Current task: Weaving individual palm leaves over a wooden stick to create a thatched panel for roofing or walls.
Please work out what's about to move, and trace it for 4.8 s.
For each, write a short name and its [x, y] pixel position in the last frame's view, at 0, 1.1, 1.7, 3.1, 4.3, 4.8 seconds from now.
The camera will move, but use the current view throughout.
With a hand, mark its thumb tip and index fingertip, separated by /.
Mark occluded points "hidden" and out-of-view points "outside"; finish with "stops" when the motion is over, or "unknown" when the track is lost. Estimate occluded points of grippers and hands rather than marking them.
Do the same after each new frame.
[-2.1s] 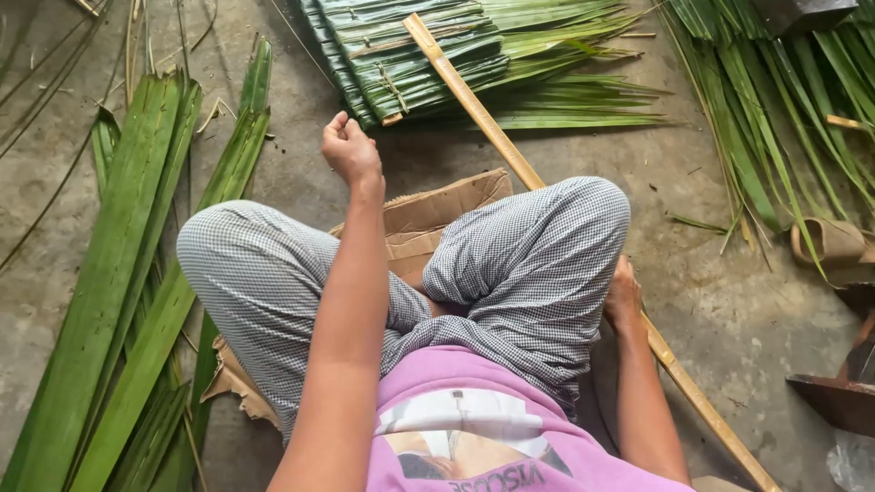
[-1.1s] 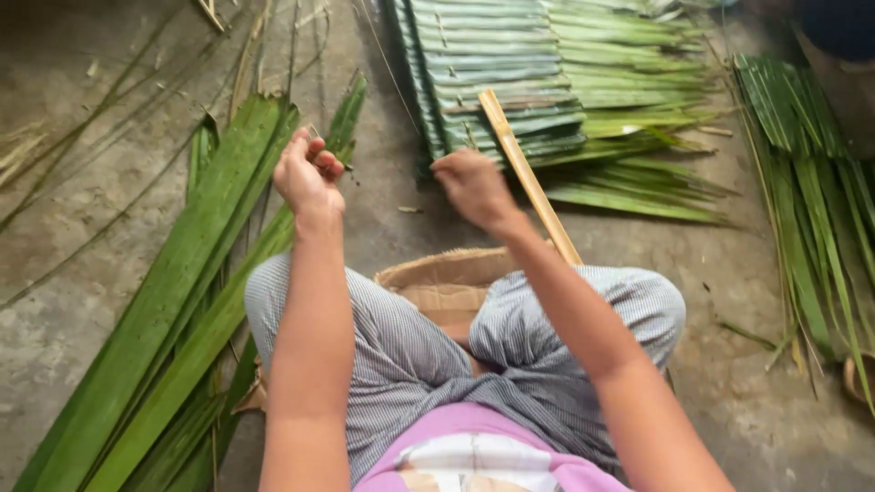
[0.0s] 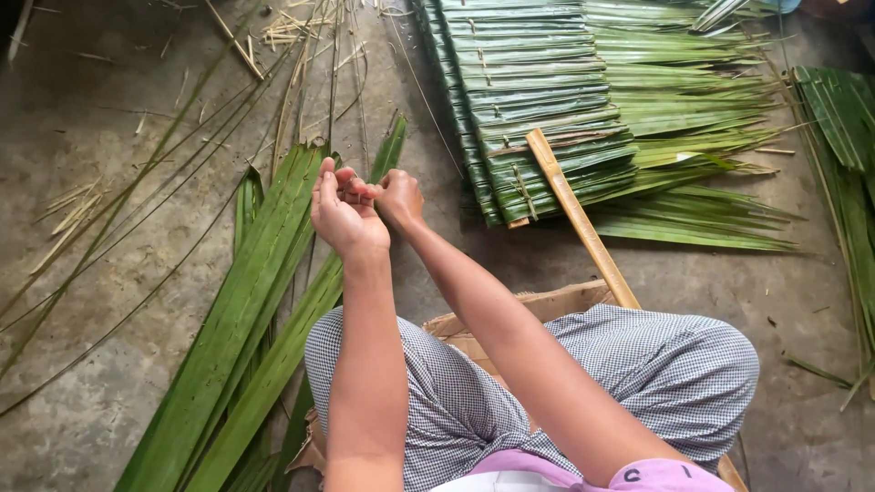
long thin palm binding strip: [361, 96] [353, 73] [399, 66] [427, 129] [447, 213] [418, 203]
left hand: [327, 172]/[326, 160] [294, 182]/[288, 168] [324, 175]/[322, 164] [411, 168]/[411, 186] [542, 345]/[549, 319] [581, 270]/[581, 273]
right hand: [377, 189]/[381, 193] [358, 153]/[363, 158] [423, 149]/[425, 157] [469, 279]/[466, 284] [625, 416]/[625, 426] [716, 267]/[692, 280]

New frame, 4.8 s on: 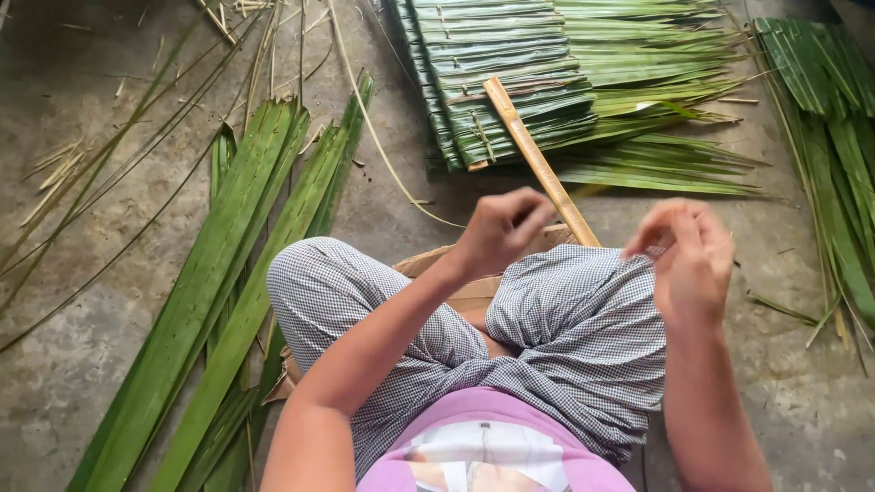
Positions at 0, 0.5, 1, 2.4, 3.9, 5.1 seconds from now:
long thin palm binding strip: [376, 139] [384, 98] [360, 119] [335, 126] [325, 123] [321, 127]
left hand: [550, 212]/[551, 216] [478, 155]/[486, 162] [476, 164]/[486, 157] [499, 170]/[512, 142] [496, 171]/[496, 185] [488, 175]/[487, 166]
right hand: [684, 202]/[662, 218] [533, 116]/[538, 81] [504, 119]/[508, 93] [495, 175]/[496, 187] [508, 174]/[504, 158] [502, 167]/[496, 147]

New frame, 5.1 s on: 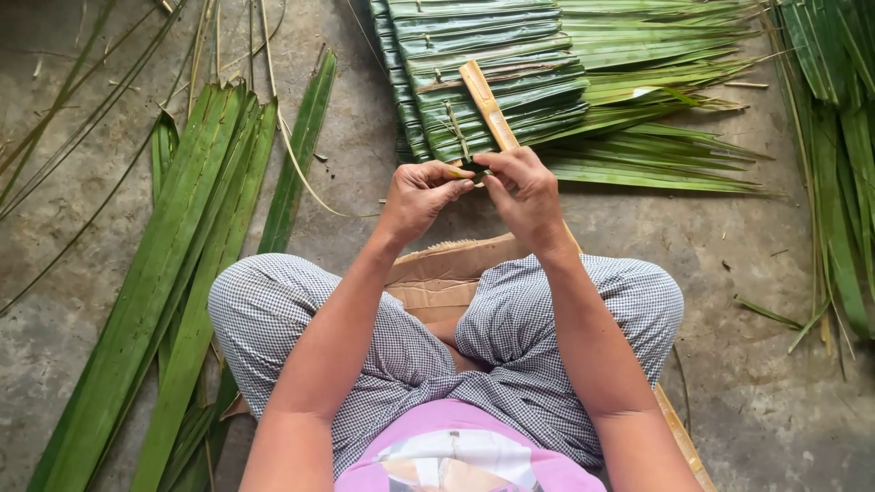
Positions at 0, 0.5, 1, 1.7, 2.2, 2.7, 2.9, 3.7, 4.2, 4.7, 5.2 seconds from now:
long thin palm binding strip: [286, 137] [311, 132] [347, 126] [304, 139] [303, 141] [303, 139] [300, 138] [295, 150] [297, 169] [291, 174] [298, 178]
left hand: [472, 186]/[470, 177] [468, 172]/[467, 169] [461, 212]/[458, 210] [476, 204]/[474, 188] [481, 198]/[483, 185] [481, 200]/[484, 196] [483, 191]/[484, 190] [475, 174]/[478, 175] stops
right hand: [486, 179]/[479, 158] [494, 158]/[491, 150] [479, 202]/[468, 202] [486, 196]/[485, 190] [490, 197]/[493, 181] [496, 200]/[497, 181] [493, 192]/[494, 170] [509, 191]/[495, 154] [510, 191]/[500, 145] [508, 191]/[501, 141] [507, 187]/[507, 137]

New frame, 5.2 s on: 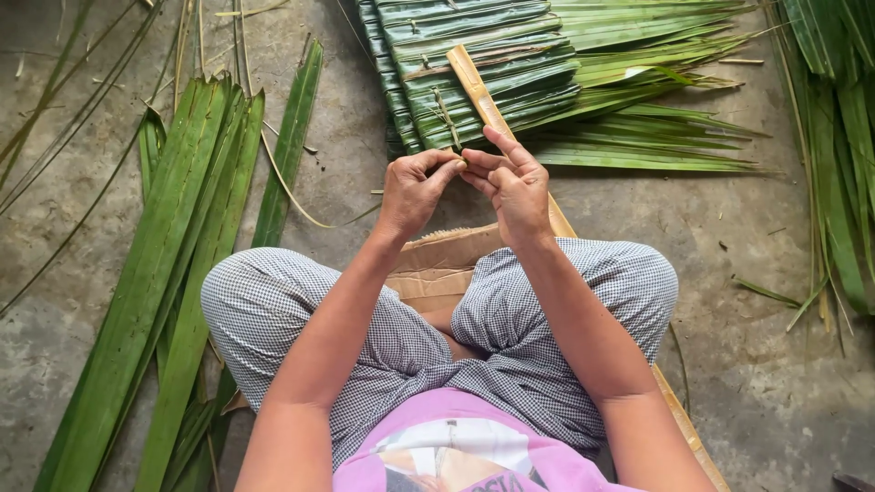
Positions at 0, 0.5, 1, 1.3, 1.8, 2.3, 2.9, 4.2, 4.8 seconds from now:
long thin palm binding strip: [280, 178] [283, 178] [283, 183] [288, 183] [286, 187] [299, 193] [296, 182] [577, 122] [500, 145]
left hand: [461, 167]/[463, 165] [462, 162]/[465, 160] [471, 186]/[467, 181] [463, 190]/[468, 194] [473, 196]/[471, 200] [467, 197]/[464, 202] [482, 199]/[478, 160] [450, 147]/[414, 87] [469, 161]/[463, 153]
right hand: [492, 180]/[490, 129] [497, 164]/[492, 130] [474, 170]/[475, 174] [480, 174]/[484, 178] [487, 191]/[489, 210] [495, 191]/[500, 209] [523, 172]/[521, 194] outside outside

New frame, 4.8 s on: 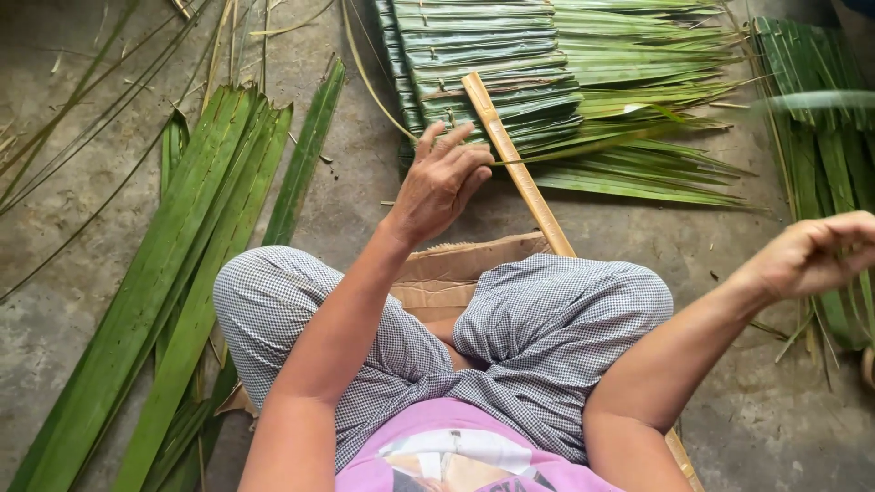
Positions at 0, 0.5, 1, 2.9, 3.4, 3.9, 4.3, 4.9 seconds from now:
long thin palm binding strip: [513, 161] [527, 202] [455, 184] [509, 120] [482, 105] [453, 72] [352, 94] [361, 77]
left hand: [488, 172]/[482, 164] [515, 200]/[518, 180] [523, 207]/[544, 181] [443, 220]/[441, 229] [469, 226]/[466, 236] [460, 186]/[459, 193] [410, 165]/[412, 171] [420, 194]/[419, 190]
right hand: outside [787, 256]/[823, 231] [582, 217]/[569, 200] unknown

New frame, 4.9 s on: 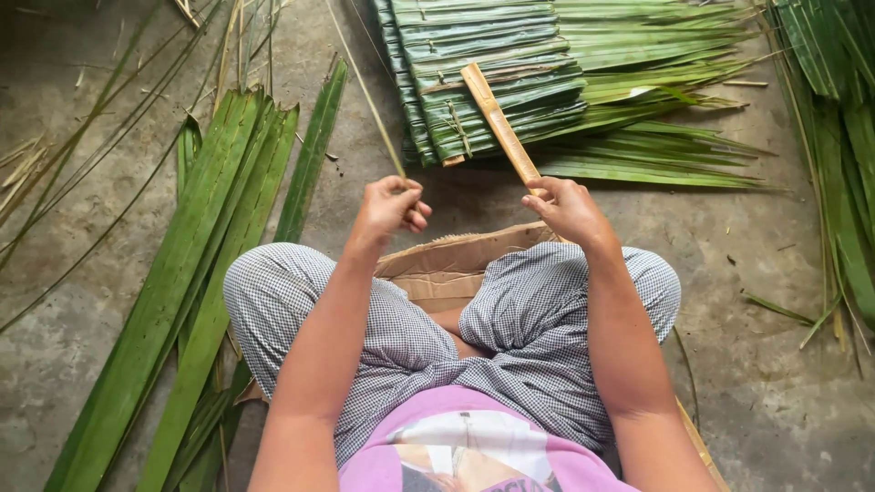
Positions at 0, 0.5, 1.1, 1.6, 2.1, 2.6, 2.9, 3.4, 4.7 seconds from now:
long flat bamboo stick: [540, 191] [540, 191] [540, 191] [540, 191] [556, 229] [559, 217] [528, 185] [545, 219] [568, 244]
long thin palm binding strip: [358, 79] [357, 83] [362, 87] [378, 98] [370, 109] [366, 107] [367, 102] [365, 108] [373, 112]
left hand: [421, 195]/[421, 191] [414, 191]/[413, 185] [418, 217]/[415, 208] [415, 246]/[410, 254] [420, 250]/[404, 243] [427, 212]/[416, 217] [431, 207]/[421, 212] [434, 211]/[424, 215] [441, 201]/[431, 205]
right hand: [528, 204]/[526, 188] [526, 205]/[526, 189] [527, 206]/[527, 189] [526, 205]/[526, 189] [526, 204]/[543, 189] [545, 194]/[550, 185] [527, 190]/[534, 176] [525, 186]/[534, 169] [641, 360]/[641, 362]

